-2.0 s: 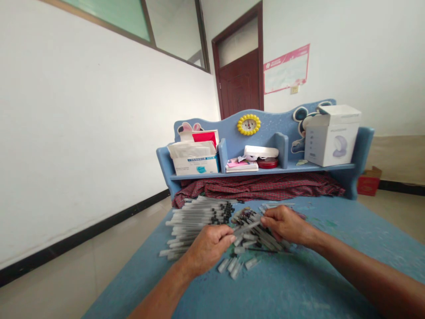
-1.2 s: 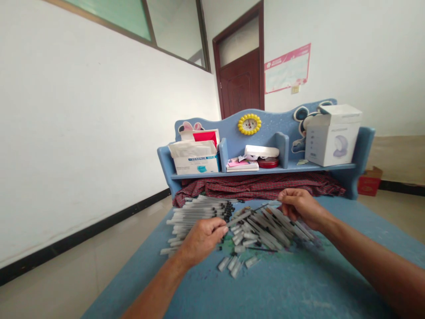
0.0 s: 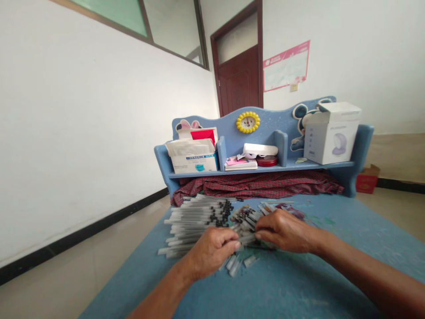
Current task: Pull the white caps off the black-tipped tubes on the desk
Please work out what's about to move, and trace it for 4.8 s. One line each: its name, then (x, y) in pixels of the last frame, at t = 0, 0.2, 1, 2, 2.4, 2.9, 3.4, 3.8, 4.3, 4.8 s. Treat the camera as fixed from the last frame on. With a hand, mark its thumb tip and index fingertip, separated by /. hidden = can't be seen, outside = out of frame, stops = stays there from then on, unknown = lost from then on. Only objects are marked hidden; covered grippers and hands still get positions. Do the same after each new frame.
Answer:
translucent black-tipped pen tube: (246, 237) (246, 238) (246, 234) (202, 227) (202, 234) (203, 242) (198, 253) (187, 253) (181, 256) (181, 256)
left hand: (237, 244)/(235, 254) (238, 245)/(236, 255) (237, 239)/(234, 250) (203, 225)/(191, 241) (247, 233)/(241, 234) (199, 244)/(199, 246) (188, 256)/(192, 259) (187, 258)/(192, 264) (244, 238)/(243, 238) (246, 231)/(243, 234)
right hand: (259, 235)/(263, 239) (259, 237)/(268, 244) (256, 238)/(263, 242) (306, 207)/(314, 220) (273, 212)/(275, 216) (273, 216)/(276, 221) (269, 221)/(271, 224) (269, 224)/(274, 228) (262, 223)/(273, 237) (267, 216)/(277, 229)

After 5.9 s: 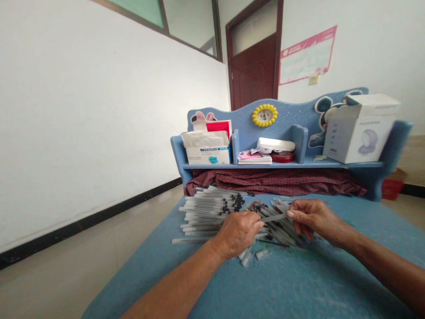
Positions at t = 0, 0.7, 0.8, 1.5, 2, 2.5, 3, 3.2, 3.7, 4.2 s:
left hand: (261, 225)/(259, 230) (261, 225)/(259, 229) (261, 225)/(258, 229) (261, 225)/(257, 230) (261, 225)/(258, 229) (262, 226)/(260, 232) (262, 226)/(261, 234) (261, 227)/(261, 237) (261, 228)/(258, 241) (258, 226)/(256, 238)
right hand: (286, 213)/(294, 223) (285, 213)/(290, 219) (285, 211)/(287, 216) (284, 211)/(286, 216) (284, 210)/(292, 226) (286, 216)/(294, 224) (288, 217)/(294, 223) (288, 222)/(291, 223) (287, 219)/(294, 224) (285, 219)/(289, 225)

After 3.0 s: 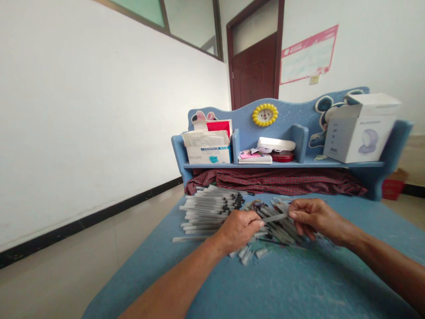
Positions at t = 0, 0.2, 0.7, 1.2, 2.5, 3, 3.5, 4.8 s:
translucent black-tipped pen tube: (275, 218) (276, 220) (275, 222) (272, 219) (251, 211) (261, 218) (267, 222) (226, 228)
left hand: (261, 225)/(261, 233) (261, 226)/(260, 236) (261, 227)/(258, 239) (258, 225)/(256, 236) (243, 215)/(238, 224) (250, 223)/(246, 230) (257, 228)/(257, 234) (226, 227)/(210, 239)
right hand: (288, 216)/(293, 222) (288, 221)/(291, 222) (286, 218)/(294, 223) (285, 218)/(289, 223) (288, 217)/(286, 223) (285, 211)/(282, 211) (281, 223)/(285, 228) (343, 218)/(356, 231)

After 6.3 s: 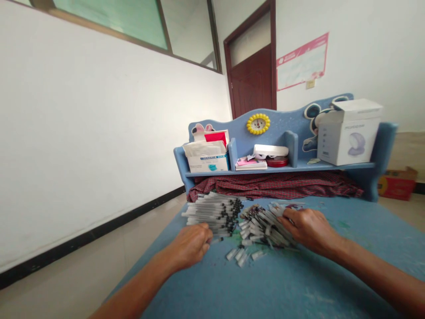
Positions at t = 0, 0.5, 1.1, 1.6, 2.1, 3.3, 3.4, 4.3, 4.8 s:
left hand: (205, 246)/(206, 250) (263, 228)/(264, 227) (256, 223)/(256, 228) (256, 222)/(256, 230) (257, 223)/(256, 231) (256, 224)/(256, 233) (256, 225)/(255, 235) (256, 226)/(251, 240) (256, 224)/(250, 238)
right hand: (282, 218)/(287, 223) (276, 214)/(290, 230) (282, 209)/(291, 222) (284, 207)/(291, 222) (283, 208)/(291, 222) (283, 213)/(291, 222) (285, 214)/(290, 220) stops

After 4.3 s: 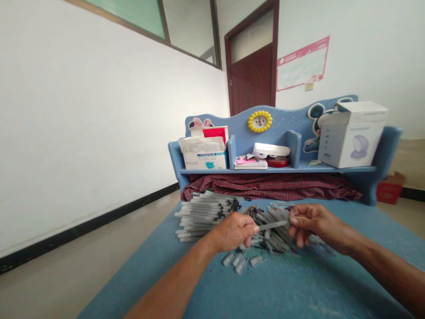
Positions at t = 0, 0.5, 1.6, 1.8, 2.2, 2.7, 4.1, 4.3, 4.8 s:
translucent black-tipped pen tube: (273, 225) (273, 222) (246, 208) (250, 211) (256, 215) (267, 232) (223, 230) (220, 231) (213, 235)
left hand: (256, 230)/(250, 245) (257, 228)/(250, 243) (239, 214)/(234, 222) (242, 217)/(237, 224) (247, 221)/(242, 228) (259, 237)/(256, 242) (221, 228)/(206, 246) (254, 232)/(248, 237) (243, 226)/(239, 229)
right hand: (289, 219)/(294, 226) (289, 221)/(288, 219) (289, 233)/(287, 240) (289, 226)/(286, 231) (282, 217)/(276, 215) (279, 233)/(279, 237) (339, 225)/(351, 237) (296, 220)/(301, 229) (283, 221)/(290, 227)

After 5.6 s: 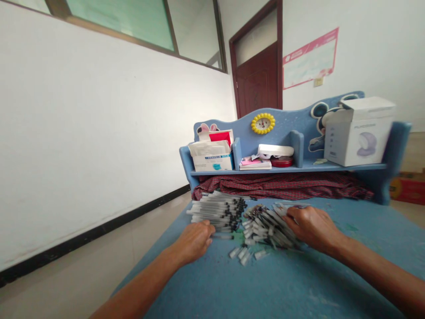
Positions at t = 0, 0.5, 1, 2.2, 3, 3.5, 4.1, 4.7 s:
left hand: (209, 241)/(211, 241) (202, 247)/(204, 250) (247, 236)/(249, 236) (257, 227)/(259, 231) (257, 227)/(259, 231) (257, 227)/(259, 232) (258, 230)/(261, 237) (258, 231)/(260, 237)
right hand: (286, 215)/(292, 223) (285, 216)/(290, 224) (273, 215)/(288, 231) (274, 215)/(280, 222) (275, 213)/(281, 223) (275, 215)/(285, 226) (279, 223)/(282, 222) (278, 222)/(284, 225)

